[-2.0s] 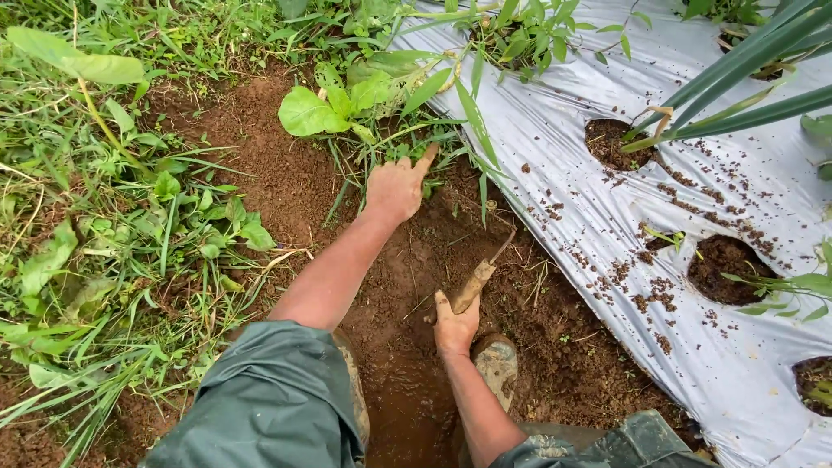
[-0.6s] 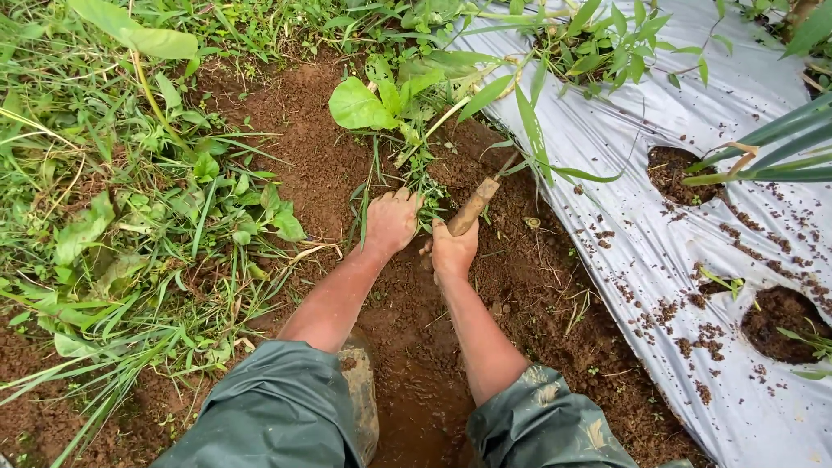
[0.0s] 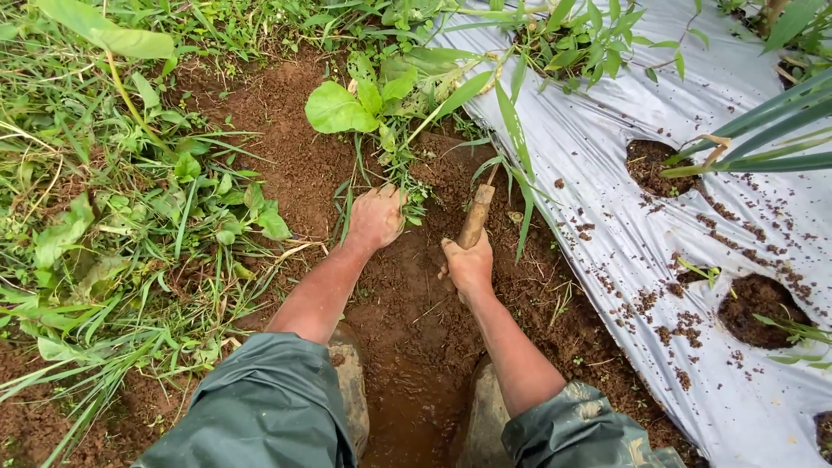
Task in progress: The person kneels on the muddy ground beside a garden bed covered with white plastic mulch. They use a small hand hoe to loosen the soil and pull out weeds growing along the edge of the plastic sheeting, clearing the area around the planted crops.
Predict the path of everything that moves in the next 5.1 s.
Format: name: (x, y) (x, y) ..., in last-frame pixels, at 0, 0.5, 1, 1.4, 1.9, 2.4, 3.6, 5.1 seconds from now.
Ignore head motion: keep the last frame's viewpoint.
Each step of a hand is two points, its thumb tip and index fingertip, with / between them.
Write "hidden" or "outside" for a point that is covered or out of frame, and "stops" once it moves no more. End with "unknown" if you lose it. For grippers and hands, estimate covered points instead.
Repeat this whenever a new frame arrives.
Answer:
small hand hoe with wooden handle: (484, 194) (471, 209) (464, 184) (466, 191) (468, 197) (460, 198) (493, 228) (490, 231)
bunch of leafy green weeds: (406, 190) (403, 208) (396, 188) (400, 178) (407, 176) (399, 191) (397, 246) (402, 188)
left hand: (400, 218)/(402, 201) (396, 226)/(398, 216) (392, 207)/(380, 178) (423, 190)/(384, 161) (401, 191)/(397, 174) (389, 211)/(392, 185) (379, 239)/(391, 232) (388, 174)/(395, 171)
right hand: (448, 239)/(458, 235) (443, 257)/(452, 256) (428, 221)/(445, 211) (432, 237)/(441, 229) (438, 245)/(444, 239) (433, 247)/(441, 245) (454, 263)/(466, 259) (455, 264)/(463, 266)

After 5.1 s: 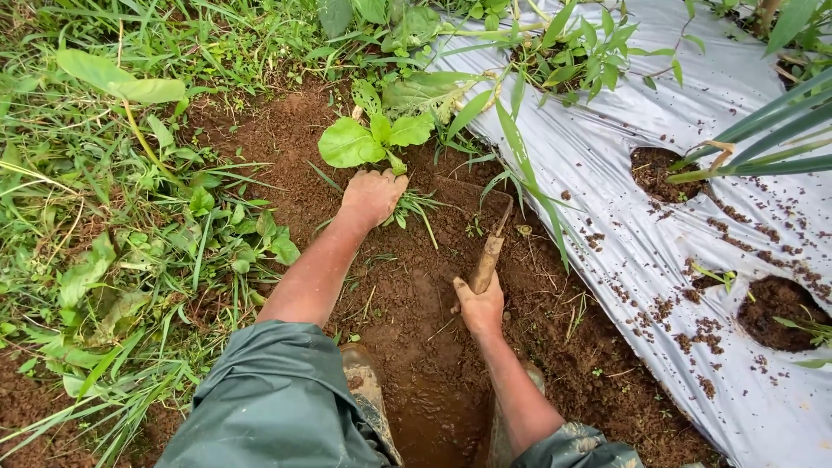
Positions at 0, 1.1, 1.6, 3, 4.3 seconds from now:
bunch of leafy green weeds: (404, 205) (227, 137) hidden hidden hidden
left hand: (390, 193)/(396, 188) (231, 146)/(225, 149) (358, 180)/(352, 182) (355, 172)/(347, 163) (263, 225)/(260, 217)

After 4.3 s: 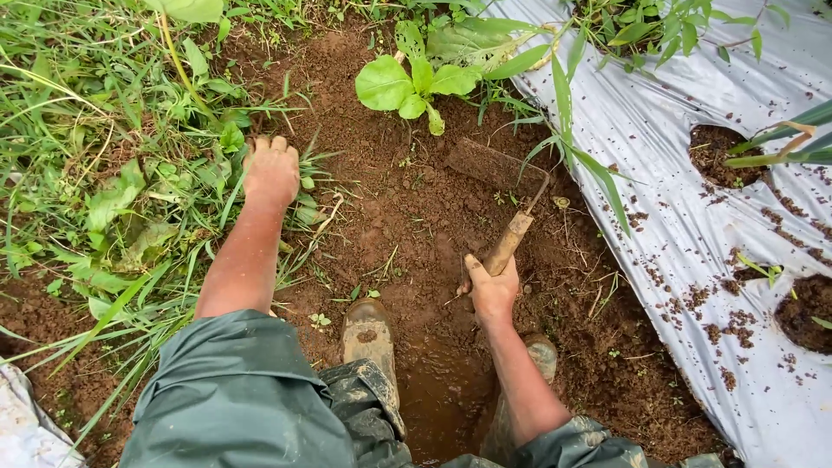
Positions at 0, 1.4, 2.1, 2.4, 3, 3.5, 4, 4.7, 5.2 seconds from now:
small hand hoe with wooden handle: (521, 222) (578, 266) (545, 289) (553, 275) (586, 255) (609, 219) (551, 168) (549, 163) (561, 164)
sprig of thin grass blades: hidden (543, 139) (543, 139) (543, 139) (536, 134) (530, 130) (538, 150) (505, 145) (524, 140)
left hand: (290, 170)/(287, 161) (425, 200)/(427, 186) (471, 209)/(461, 201) (479, 214)/(466, 207) (549, 140)/(561, 116) (514, 151)/(493, 153) (519, 170)/(500, 165) (475, 106)/(482, 90) (468, 128)/(475, 123)
right hand: (477, 253)/(490, 255) (526, 279)/(537, 284) (507, 310)/(520, 315) (515, 293)/(531, 302) (527, 266)/(546, 270) (549, 232)/(564, 236) (507, 220)/(525, 223) (501, 186)/(512, 193) (515, 197)/(528, 199)

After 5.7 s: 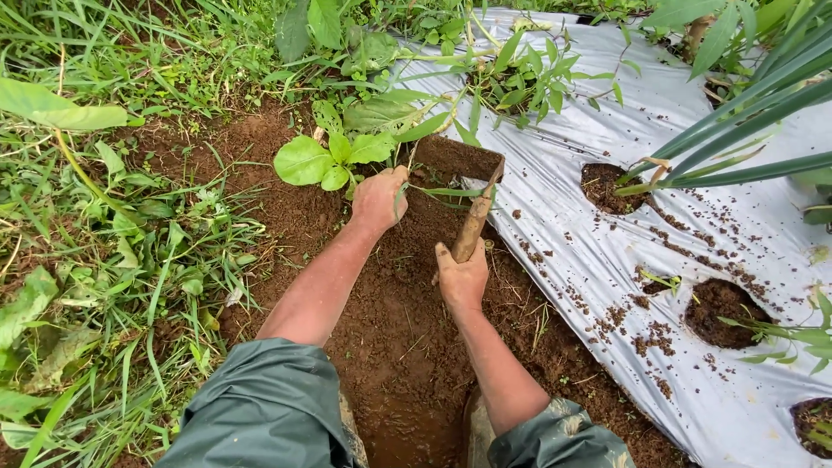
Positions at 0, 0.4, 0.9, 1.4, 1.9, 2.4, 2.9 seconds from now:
small hand hoe with wooden handle: (481, 205) (485, 200) (447, 214) (447, 256) (402, 224) (386, 214) (380, 211)
sprig of thin grass blades: (439, 192) (440, 193) (431, 243) (293, 233) (330, 245) stops
left hand: (394, 192)/(399, 190) (395, 192)/(399, 189) (386, 228)/(398, 223) (246, 233)/(242, 229) (338, 193)/(325, 195) (324, 196)/(326, 194) (321, 196)/(320, 195)
right hand: (446, 243)/(460, 241) (445, 233)/(460, 229) (424, 263)/(451, 246) (414, 297)/(426, 293) (381, 263)/(398, 264) (369, 255)/(383, 252) (369, 254)/(382, 251)

